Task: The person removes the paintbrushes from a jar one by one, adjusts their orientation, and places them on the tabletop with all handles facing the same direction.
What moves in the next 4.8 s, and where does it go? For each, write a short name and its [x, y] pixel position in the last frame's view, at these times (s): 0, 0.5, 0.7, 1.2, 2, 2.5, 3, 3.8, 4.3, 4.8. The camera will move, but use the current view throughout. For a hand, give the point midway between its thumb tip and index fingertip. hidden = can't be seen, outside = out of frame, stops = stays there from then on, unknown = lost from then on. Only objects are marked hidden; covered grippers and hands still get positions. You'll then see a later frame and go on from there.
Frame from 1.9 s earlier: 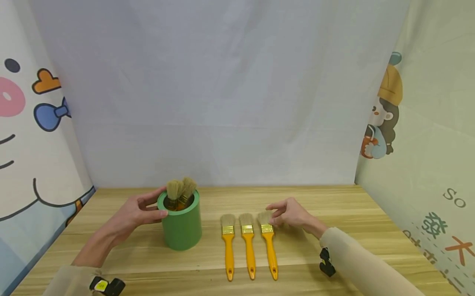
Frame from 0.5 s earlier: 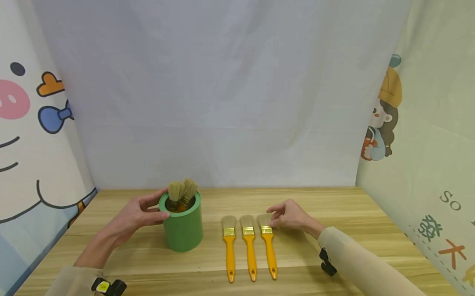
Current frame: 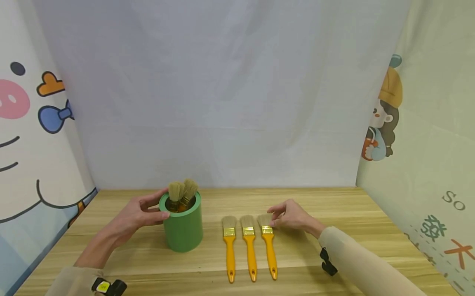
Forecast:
wide yellow-handled paintbrush: [269, 242] [268, 261] stops
right hand: [264, 215] [263, 208] [255, 203] [225, 199] [197, 189] [192, 185] [190, 183] [186, 185] stops

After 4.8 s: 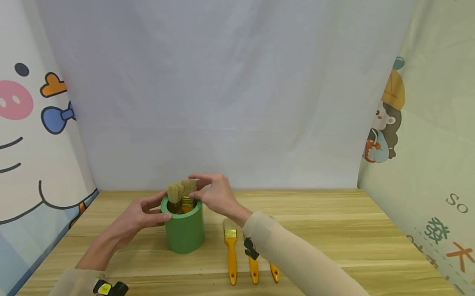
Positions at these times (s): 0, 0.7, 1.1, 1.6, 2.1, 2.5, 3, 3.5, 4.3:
wide yellow-handled paintbrush: [188, 198] [188, 196] [189, 193] [190, 189] [191, 182] [193, 172] [201, 170] [217, 188] [250, 220]
right hand: [188, 184] [189, 181] [188, 177] [191, 167] [194, 156] [198, 146] [207, 143] [222, 160] [250, 189]

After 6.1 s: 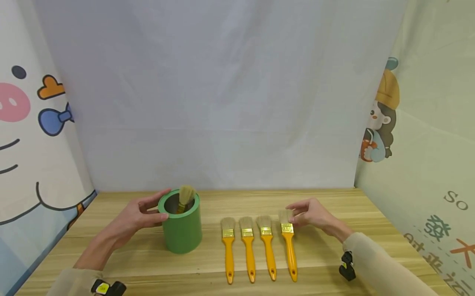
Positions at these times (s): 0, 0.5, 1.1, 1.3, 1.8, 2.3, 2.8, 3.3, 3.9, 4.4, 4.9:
wide yellow-handled paintbrush: [289, 240] [287, 243] [288, 243] [289, 242] [289, 241] [283, 224] stops
right hand: [282, 211] [280, 215] [280, 217] [279, 217] [280, 217] [279, 217] [276, 206] [234, 204] [196, 195] [187, 192] [179, 192]

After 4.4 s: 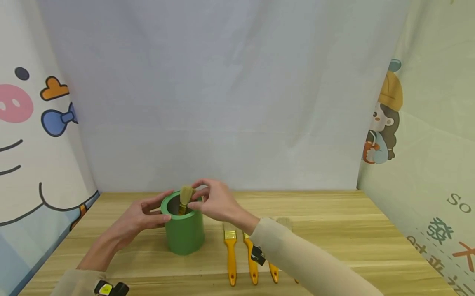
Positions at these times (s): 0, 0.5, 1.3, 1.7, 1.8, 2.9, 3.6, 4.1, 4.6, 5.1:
narrow yellow-handled paintbrush: [185, 200] [178, 199] [174, 197] [177, 198] [178, 199] [185, 195] [190, 188] [193, 176] [207, 183] [226, 198]
right hand: [189, 194] [182, 194] [172, 192] [177, 191] [179, 193] [183, 182] [190, 164] [197, 150] [209, 156] [226, 172]

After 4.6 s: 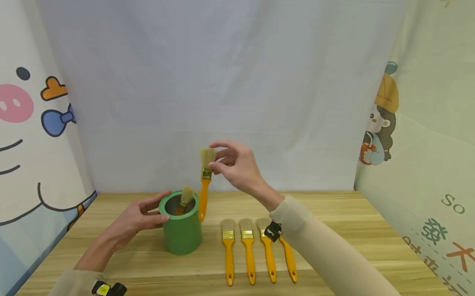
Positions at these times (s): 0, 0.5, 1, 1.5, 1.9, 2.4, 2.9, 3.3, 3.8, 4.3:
narrow yellow-handled paintbrush: [206, 183] [224, 198] [245, 209] [263, 212] [281, 214] [299, 223] [309, 234] [305, 240] [303, 243] [304, 244]
right hand: [208, 156] [225, 172] [245, 182] [261, 188] [275, 190] [291, 198] [298, 209] [295, 216] [292, 219] [292, 220]

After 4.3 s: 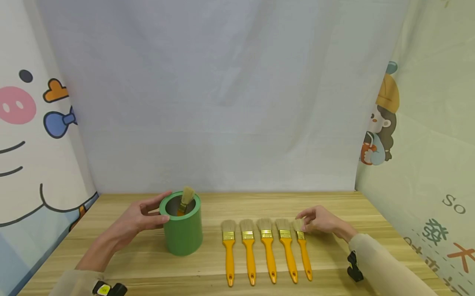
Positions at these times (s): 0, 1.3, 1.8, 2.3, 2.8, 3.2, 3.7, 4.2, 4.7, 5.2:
narrow yellow-handled paintbrush: [303, 245] [295, 228] stops
narrow yellow-handled paintbrush: [186, 201] [186, 201] [186, 201] [186, 201] [185, 201] [185, 202] [183, 202] [179, 202] stops
right hand: [292, 220] [291, 212] [253, 204] [211, 203] [193, 194] [188, 192] [182, 193] [178, 191] [177, 194] [176, 195]

